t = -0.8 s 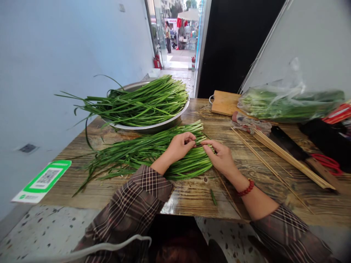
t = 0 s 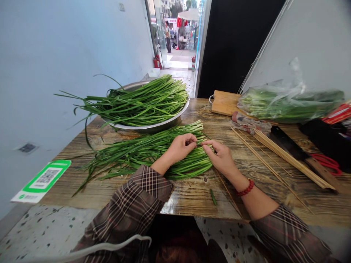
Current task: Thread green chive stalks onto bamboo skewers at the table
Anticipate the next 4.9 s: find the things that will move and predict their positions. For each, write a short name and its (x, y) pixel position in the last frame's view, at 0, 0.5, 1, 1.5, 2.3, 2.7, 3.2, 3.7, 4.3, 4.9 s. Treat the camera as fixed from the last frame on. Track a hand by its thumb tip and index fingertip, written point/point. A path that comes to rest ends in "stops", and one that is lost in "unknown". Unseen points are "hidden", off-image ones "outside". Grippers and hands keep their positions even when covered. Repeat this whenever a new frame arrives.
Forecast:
bunch of green chives: (184, 164) (184, 164) (185, 164) (185, 164) (184, 163) (184, 163) (184, 164) (185, 164) (176, 156) (177, 158)
bamboo skewer: (221, 180) (221, 180) (222, 180) (223, 180) (222, 180) (223, 180) (223, 180) (223, 174) (208, 146) (208, 146)
left hand: (196, 145)/(197, 146) (197, 145)/(198, 145) (197, 145)/(199, 146) (198, 147)/(201, 148) (199, 141)/(200, 142) (199, 143)/(200, 144) (200, 145)/(202, 147) (204, 145)/(196, 152) (194, 132)/(192, 139) (197, 136)/(190, 145)
right hand: (205, 147)/(201, 146) (205, 147)/(200, 145) (205, 147)/(204, 140) (205, 146)/(205, 145) (205, 146)/(205, 144) (204, 146)/(206, 143) (208, 144)/(204, 143) (215, 139)/(205, 139) (209, 146)/(205, 148) (209, 149)/(203, 150)

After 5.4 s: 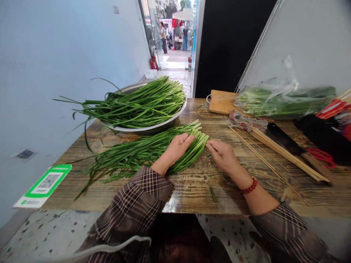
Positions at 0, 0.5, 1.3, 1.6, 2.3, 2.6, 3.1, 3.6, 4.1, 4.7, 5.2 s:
bunch of green chives: (178, 159) (178, 158) (198, 150) (242, 134) (272, 99) (329, 120) (321, 127) (245, 102) (108, 54) (139, 100) (137, 94)
bamboo skewer: (206, 144) (208, 136) (246, 135) outside hidden hidden hidden outside (156, 55) hidden hidden
left hand: (196, 136)/(189, 145) (199, 147)/(196, 142) (188, 133)/(181, 148) (186, 129)/(186, 131) unknown
right hand: (207, 146)/(203, 151) (210, 140)/(209, 133) (239, 116)/(240, 118) (340, 78)/(334, 83) unknown

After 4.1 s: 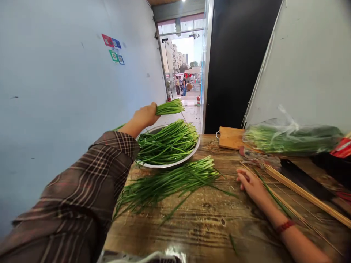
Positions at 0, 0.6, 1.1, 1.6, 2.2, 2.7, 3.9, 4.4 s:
bunch of green chives: (151, 113) (163, 136) (161, 131) stops
bamboo skewer: hidden hidden hidden hidden hidden (268, 182) (266, 194) (269, 182)
left hand: (160, 117)/(156, 109) (175, 131)/(171, 124) (180, 131)/(178, 119) (204, 182)/(206, 177) (203, 184)/(205, 182) (201, 179)/(203, 177) (209, 190)/(210, 183) (199, 188)/(201, 189)
right hand: (238, 173)/(237, 173) (236, 179)/(234, 176) (235, 178)/(233, 175) (239, 178)/(236, 175) (258, 172)/(254, 168) (261, 178)/(262, 177) (247, 187)/(248, 185) (255, 172)/(255, 170)

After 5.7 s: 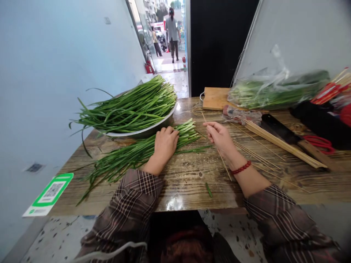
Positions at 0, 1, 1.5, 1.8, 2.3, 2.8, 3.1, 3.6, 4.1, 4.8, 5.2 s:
bamboo skewer: (217, 146) (214, 155) (214, 156) (213, 157) (211, 166) (210, 168) (210, 169) (212, 169) (211, 168) stops
small bunch of chive stalks: hidden (167, 145) (165, 148) (165, 149) (162, 149) (163, 150) (163, 149) (164, 149) (164, 151) (166, 152) (167, 155)
left hand: (179, 136)/(179, 134) (180, 140)/(184, 139) (181, 138)/(184, 136) (187, 142)/(189, 143) (182, 139)/(183, 139) (183, 139)/(185, 140) (183, 139)/(185, 139) (183, 139)/(185, 139) (183, 141)/(185, 141) (188, 144)/(191, 143) (180, 144)/(183, 145)
right hand: (207, 127)/(204, 126) (198, 134)/(197, 131) (196, 139)/(194, 137) (195, 139)/(192, 137) (192, 143)/(188, 142) (192, 145)/(184, 140) (192, 145)/(184, 138) (193, 145)/(185, 139) (192, 145)/(189, 145) (191, 143)/(192, 141) (190, 145)/(191, 146)

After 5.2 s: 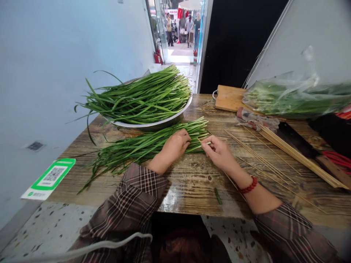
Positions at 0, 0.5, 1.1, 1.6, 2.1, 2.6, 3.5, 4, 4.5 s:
bamboo skewer: (223, 170) (223, 170) (224, 170) (224, 169) (224, 169) (225, 170) (229, 163) (230, 169) (235, 173)
small bunch of chive stalks: (175, 152) (175, 152) (177, 151) (177, 152) (177, 152) (178, 152) (184, 147) (184, 148) (195, 160)
left hand: (189, 142)/(192, 144) (187, 139)/(189, 139) (193, 138)/(195, 140) (194, 137)/(197, 137) (195, 139)/(198, 139) (200, 146)/(203, 147) (222, 203)/(234, 213) (194, 128)/(195, 132) unknown
right hand: (202, 145)/(202, 146) (203, 144)/(203, 145) (204, 143)/(200, 138) (204, 144)/(198, 138) (204, 143)/(201, 136) (204, 143)/(205, 142) (217, 130)/(218, 130) (209, 138)/(209, 138) (215, 147)/(213, 146)

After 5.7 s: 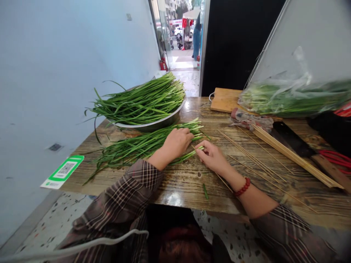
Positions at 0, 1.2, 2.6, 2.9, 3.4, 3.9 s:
small bunch of chive stalks: (176, 160) (181, 153) stops
right hand: (196, 150)/(195, 150) (200, 144)/(198, 140) (197, 147)/(194, 144) (197, 146)/(195, 143) (197, 146)/(195, 144) (197, 146)/(197, 136)

